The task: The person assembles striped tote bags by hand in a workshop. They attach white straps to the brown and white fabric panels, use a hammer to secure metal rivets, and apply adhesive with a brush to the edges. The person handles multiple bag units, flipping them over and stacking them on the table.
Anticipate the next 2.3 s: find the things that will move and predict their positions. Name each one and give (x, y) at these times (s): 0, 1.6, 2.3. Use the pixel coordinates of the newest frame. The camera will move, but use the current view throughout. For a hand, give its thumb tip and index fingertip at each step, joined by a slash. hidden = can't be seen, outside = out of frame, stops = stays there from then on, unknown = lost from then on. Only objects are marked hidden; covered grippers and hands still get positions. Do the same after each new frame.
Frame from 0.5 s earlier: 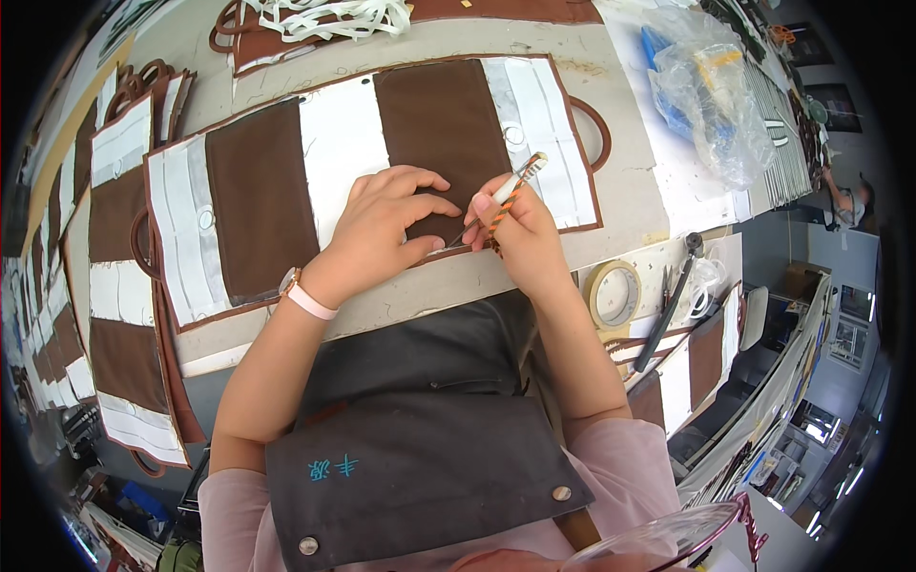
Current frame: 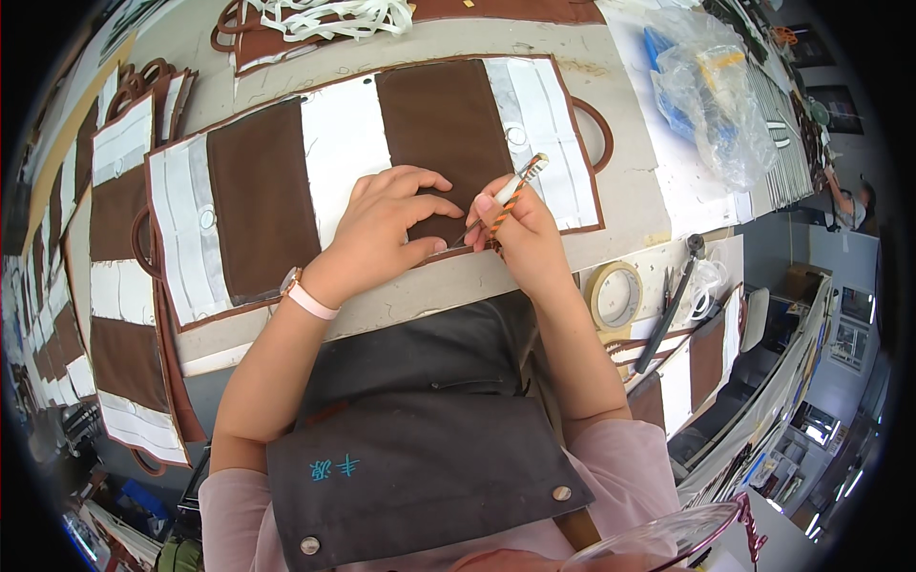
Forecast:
white-handled tool with orange striped cord: (510, 187) (526, 241) (538, 257)
right hand: (480, 193)/(477, 206) (508, 233)/(501, 239) (519, 248)/(515, 254)

